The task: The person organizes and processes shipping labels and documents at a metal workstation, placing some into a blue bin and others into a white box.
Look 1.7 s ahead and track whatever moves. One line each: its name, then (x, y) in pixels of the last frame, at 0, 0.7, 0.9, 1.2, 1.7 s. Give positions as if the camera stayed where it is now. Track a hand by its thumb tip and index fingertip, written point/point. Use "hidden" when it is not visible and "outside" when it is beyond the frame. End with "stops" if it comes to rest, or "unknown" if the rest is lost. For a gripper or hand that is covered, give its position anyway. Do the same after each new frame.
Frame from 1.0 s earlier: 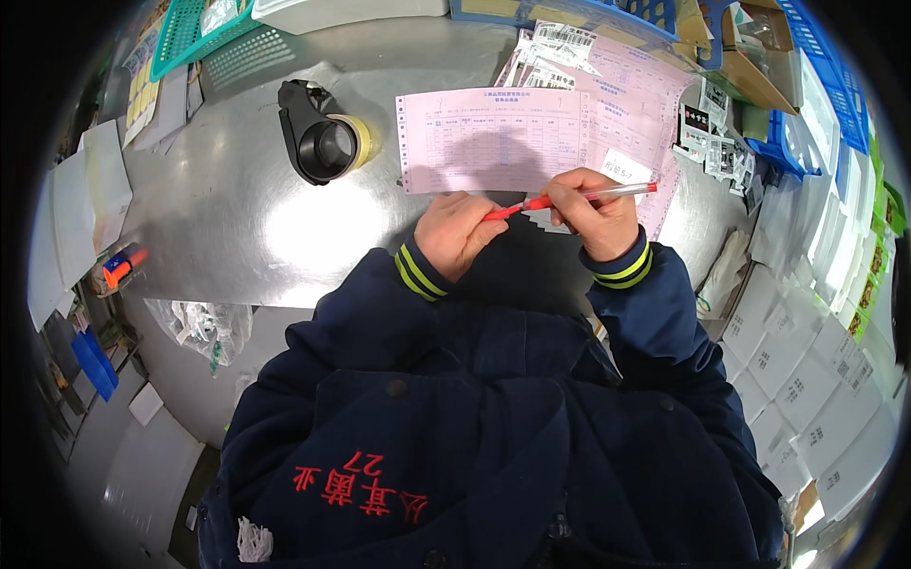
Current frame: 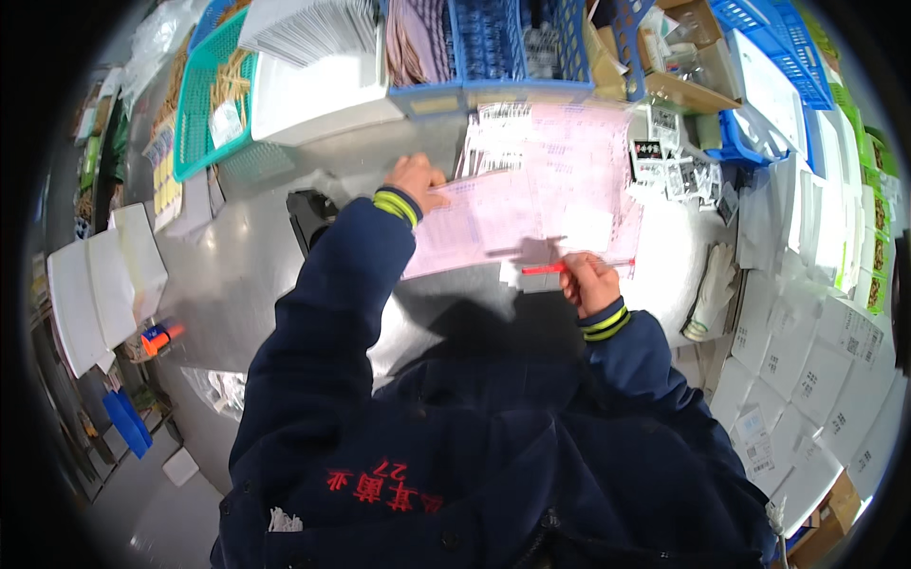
pink paper form: (467, 223) (367, 54) (360, 52) (400, 19) (402, 50)
red pen: (575, 266) (607, 247) (610, 246) (608, 244) (636, 249)
left hand: (443, 201)/(436, 187) (307, 44)/(309, 59) (305, 36)/(302, 51) outside outside
right hand: (572, 254)/(565, 265) (606, 235)/(596, 243) (610, 234)/(601, 242) (609, 231)/(599, 240) (645, 238)/(632, 245)

